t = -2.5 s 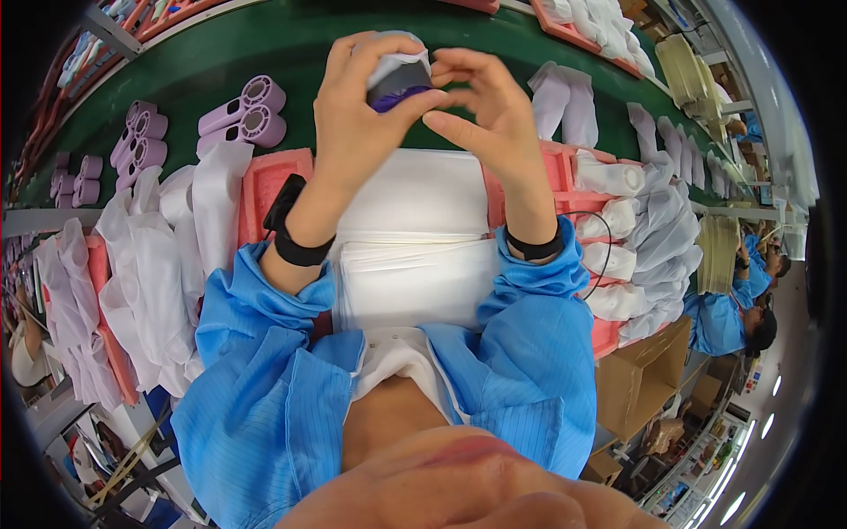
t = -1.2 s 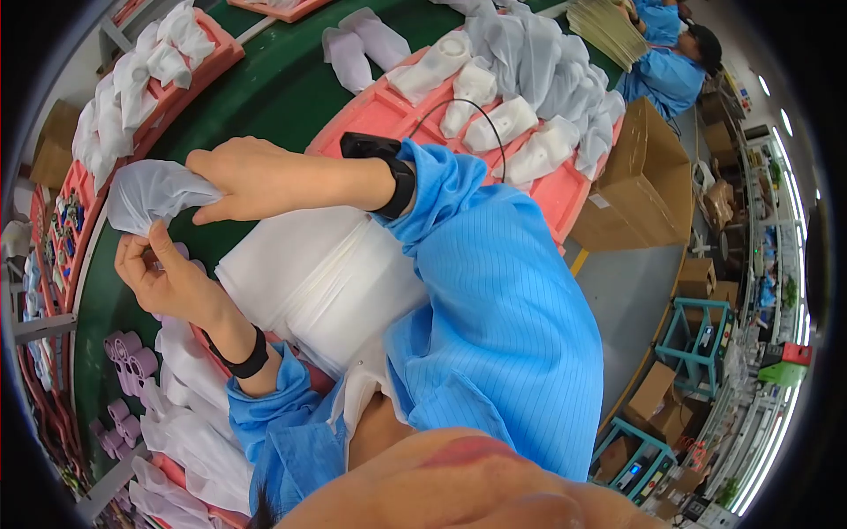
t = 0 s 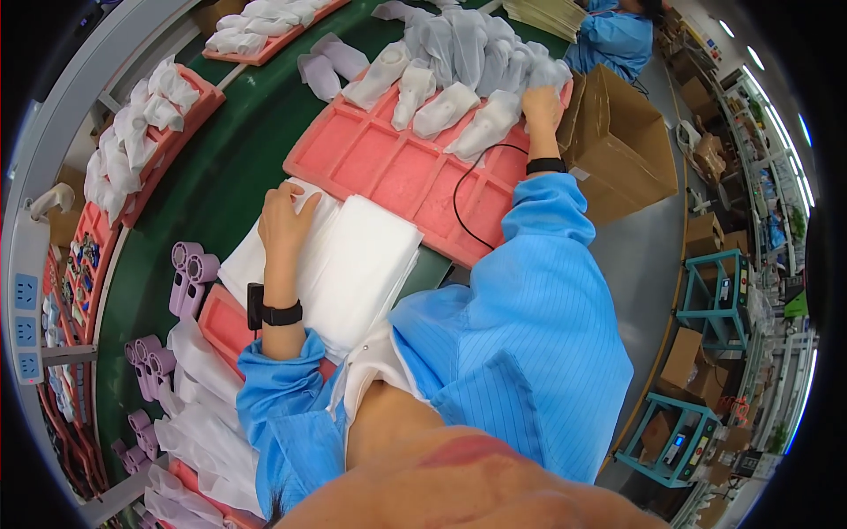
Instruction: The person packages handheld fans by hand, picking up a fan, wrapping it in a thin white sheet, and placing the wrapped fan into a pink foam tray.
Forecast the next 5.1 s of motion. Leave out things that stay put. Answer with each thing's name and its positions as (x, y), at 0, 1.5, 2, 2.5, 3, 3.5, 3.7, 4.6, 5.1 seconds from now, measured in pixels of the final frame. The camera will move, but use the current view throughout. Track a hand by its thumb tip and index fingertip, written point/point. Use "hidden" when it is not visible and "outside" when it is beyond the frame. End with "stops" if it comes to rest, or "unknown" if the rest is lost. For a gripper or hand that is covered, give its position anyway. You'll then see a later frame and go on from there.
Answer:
lilac handheld fan: (193, 280) (216, 215) (237, 115) (201, 207) (212, 164) (181, 196) (183, 203) (221, 133) (221, 133)
thin white wrapping sleeve: hidden (262, 260) (239, 223) (169, 212) (198, 167) (184, 183) (185, 196) (221, 133) (221, 133)
lilac handheld fan: (181, 268) (181, 268) (181, 268) (181, 268) (181, 268) (181, 268) (181, 268) (181, 268) (206, 186)
left hand: (312, 196)/(297, 193) (316, 201)/(310, 205) (237, 199)/(239, 203) (176, 217)/(172, 211) (231, 206)/(200, 177) (190, 213)/(155, 213) (202, 200)/(178, 205) (320, 197)/(306, 195) (327, 203)/(309, 195)
right hand: (526, 78)/(547, 91) (243, 215)/(220, 194) (270, 101)/(249, 69) (238, 204)/(186, 187) (223, 186)/(203, 143) (233, 211)/(210, 186) (230, 197)/(214, 174) (236, 202)/(223, 169) (235, 191)/(221, 158)

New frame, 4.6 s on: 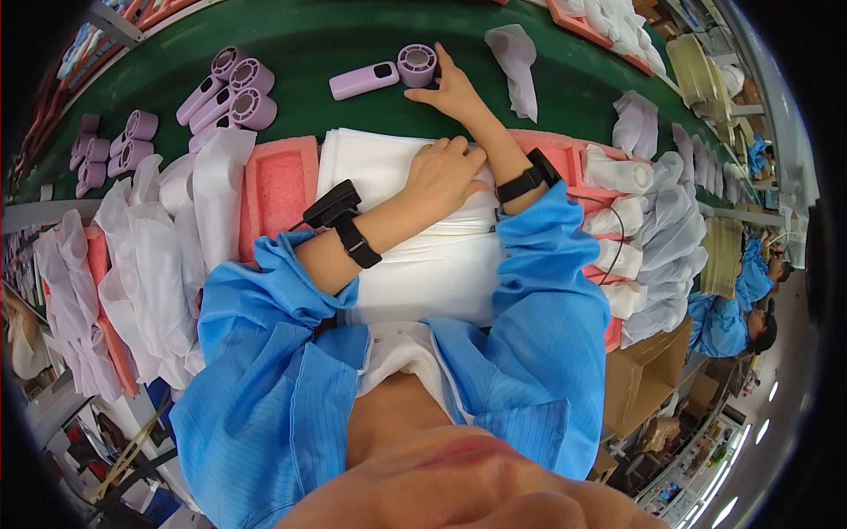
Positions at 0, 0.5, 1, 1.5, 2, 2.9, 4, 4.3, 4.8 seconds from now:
lilac handheld fan: (386, 73) (448, 71) (549, 73) (593, 130) (455, 92) (404, 68) (488, 42) (504, 57) (504, 57)
thin white wrapping sleeve: (377, 165) (377, 165) (377, 165) (441, 162) (425, 55) (414, 47) (487, 39) (504, 57) (504, 57)
lilac handheld fan: (236, 119) (236, 119) (236, 119) (236, 119) (236, 119) (236, 119) (236, 119) (288, 119) (390, 83)
left hand: (480, 184)/(474, 168) (479, 196)/(477, 172) (474, 200)/(474, 175) (464, 127)/(461, 124) (409, 50)/(416, 50) (446, 103)/(434, 40) (487, 185)/(475, 163) (487, 183)/(482, 162) (468, 173)/(463, 169)
right hand: (411, 85)/(434, 47) (436, 89)/(462, 50) (536, 80)/(572, 54) (592, 153)/(619, 97) (438, 121)/(449, 40) (420, 117)/(437, 68) (479, 77)/(494, 49) (355, 122)/(350, 83) (424, 110)/(437, 65)

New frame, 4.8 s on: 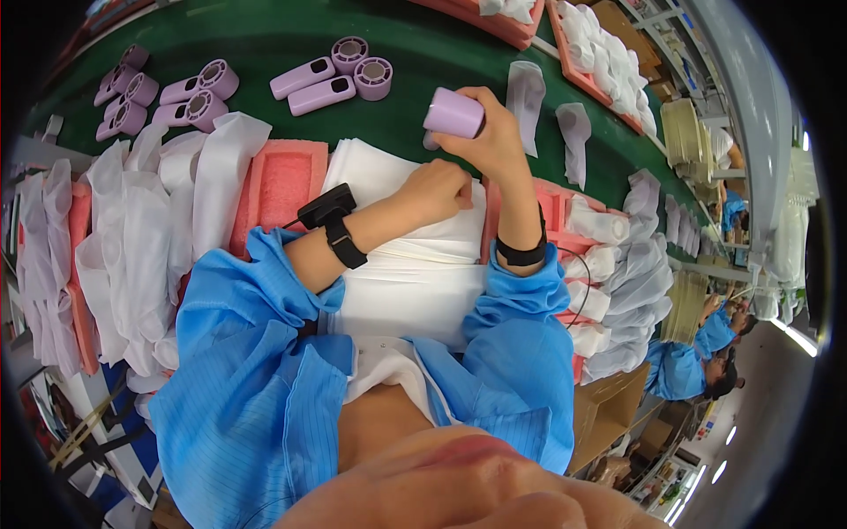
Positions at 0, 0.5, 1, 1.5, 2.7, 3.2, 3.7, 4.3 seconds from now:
lilac handheld fan: (451, 116) (563, 112) (561, 152) (545, 129) (529, 111) (484, 98) (585, 144) (585, 144)
thin white wrapping sleeve: (384, 179) (424, 172) (459, 87) (498, 93) (507, 94) (478, 92) (585, 144) (585, 144)
lilac handheld fan: (341, 87) (341, 87) (341, 87) (341, 87) (341, 87) (341, 87) (422, 103) (658, 175)
thin white wrapping sleeve: hidden hidden hidden hidden hidden hidden (385, 183) (431, 168)
left hand: (464, 206)/(460, 201) (454, 145)/(445, 142) (429, 72)/(430, 71) (475, 139)/(491, 139) (463, 98)/(447, 60) (425, 82)/(415, 62) (476, 223)/(475, 207) (463, 145)/(462, 141)
right hand: (440, 140)/(460, 100) (549, 133)/(564, 108) (470, 154)/(487, 94) (465, 132)/(502, 73) (456, 124)/(480, 99) (464, 123)/(475, 109) (433, 118)/(456, 83) (581, 152)/(622, 131)

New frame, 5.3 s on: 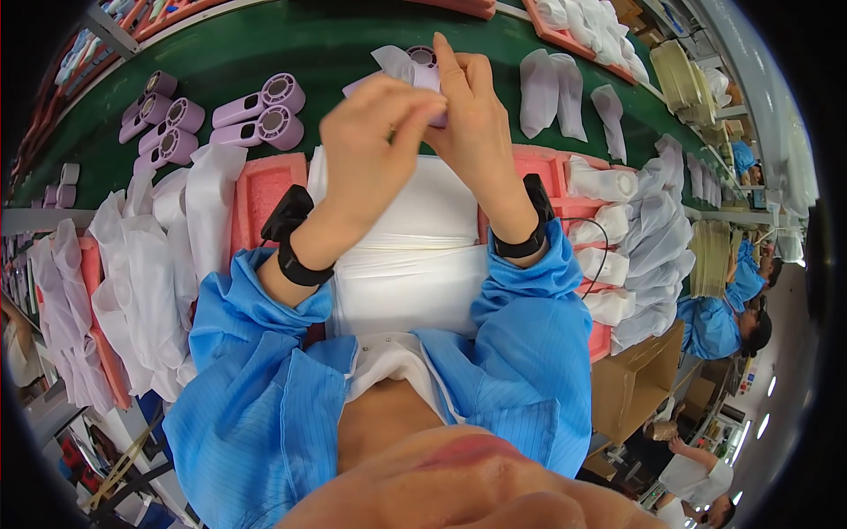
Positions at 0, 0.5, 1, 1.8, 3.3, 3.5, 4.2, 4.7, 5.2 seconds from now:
lilac handheld fan: (430, 95) (392, 91) (399, 69) (507, 61) (528, 82) stops
thin white wrapping sleeve: (400, 69) (390, 76) (416, 62) (507, 58) (528, 82) stops
lilac handheld fan: (386, 75) (386, 75) (386, 75) (386, 75) (425, 104) (428, 102) (453, 97) (434, 110) (468, 87)
thin white wrapping sleeve: hidden hidden hidden (371, 183) (390, 84) (389, 89) (418, 70) (407, 68) (458, 72)
left hand: (426, 107)/(432, 90) (419, 97)/(413, 49) (405, 86)/(385, 57) (472, 202)/(461, 186) (367, 64)/(375, 62) (362, 62)/(370, 56) (392, 80)/(404, 67) (424, 114)/(444, 76) (443, 137)/(461, 79)
right hand: (419, 117)/(433, 58) (414, 127)/(436, 67) (430, 103)/(442, 70) (481, 83)/(510, 57) (427, 127)/(423, 67) (421, 129)/(427, 57) (434, 125)/(456, 56) (421, 122)/(432, 48) (438, 106)/(469, 48)

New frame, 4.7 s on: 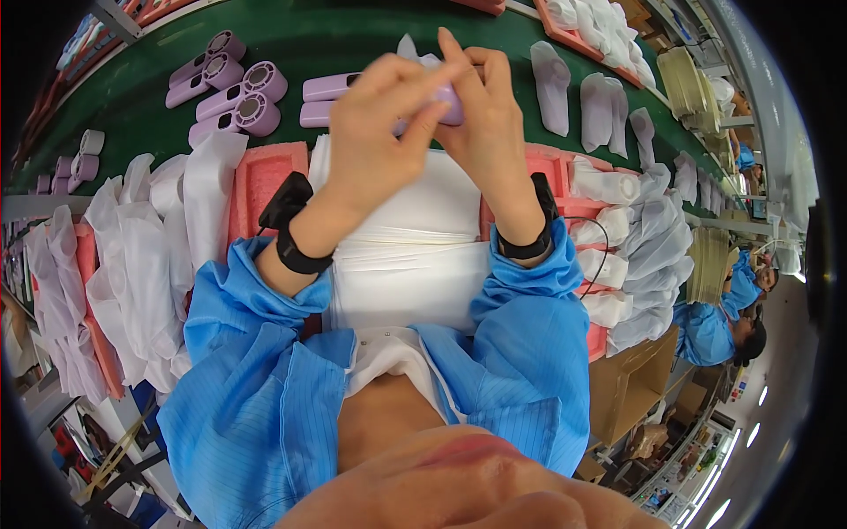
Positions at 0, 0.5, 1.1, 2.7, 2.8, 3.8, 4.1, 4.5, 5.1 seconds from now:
lilac handheld fan: (443, 103) (478, 82) (440, 49) (558, 95) stops
thin white wrapping sleeve: (417, 60) (469, 66) (450, 43) (558, 95) stops
lilac handheld fan: (322, 114) (322, 114) (322, 114) (571, 135) (561, 132) (471, 89) (422, 134) (472, 85) (447, 85)
thin white wrapping sleeve: hidden hidden hidden (416, 163) (422, 158) (424, 78) (391, 81) (420, 79) (433, 68)
left hand: (433, 107)/(456, 69) (450, 131)/(473, 74) (419, 80)/(383, 30) (455, 139)/(446, 137) (453, 132)/(446, 130) (403, 67)/(412, 59) (353, 52)/(357, 33) (412, 74)/(421, 62) (455, 119)/(459, 108)
right hand: (428, 115)/(444, 41) (446, 100)/(482, 43) (436, 100)/(454, 67) (585, 156)/(605, 99) (573, 155)/(592, 96) (452, 115)/(471, 52) (421, 156)/(409, 94) (451, 107)/(481, 35) (438, 101)/(453, 45)

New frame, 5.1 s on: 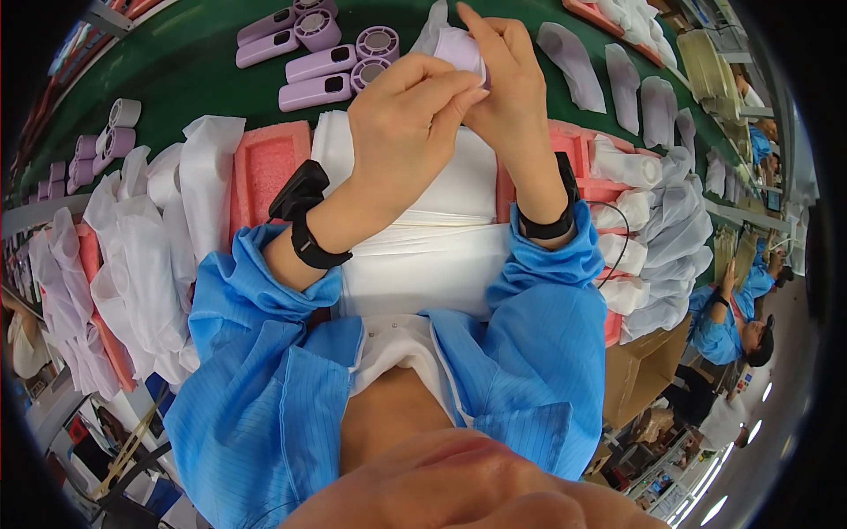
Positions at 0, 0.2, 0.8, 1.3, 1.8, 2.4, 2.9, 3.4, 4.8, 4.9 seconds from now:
lilac handheld fan: (459, 56) (488, 50) (463, 26) (448, 53) (555, 44) (597, 79) stops
thin white wrapping sleeve: (443, 37) (483, 39) (474, 27) (439, 49) (550, 40) (592, 76) stops
lilac handheld fan: (424, 49) (424, 49) (424, 49) (424, 49) (424, 49) (602, 78) (440, 77) (476, 61) (543, 49) (548, 37)
thin white wrapping sleeve: hidden hidden hidden hidden (379, 153) (433, 140) (415, 41) (461, 42) (543, 46) (548, 34)
left hand: (469, 93)/(474, 81) (465, 89)/(471, 60) (448, 70)/(422, 4) (394, 45)/(375, 20) (482, 174)/(472, 162) (462, 101)/(462, 100) (393, 28)/(403, 24) (466, 80)/(467, 45) (479, 171)/(470, 157) (477, 174)/(468, 162)
right hand: (450, 73)/(465, 13) (455, 57)/(497, 21) (444, 79)/(464, 34) (457, 88)/(471, 55) (537, 64)/(553, 42) (619, 94)/(630, 51) (439, 100)/(443, 34) (440, 79)/(483, 23) (531, 76)/(548, 62) (524, 86)/(534, 60)

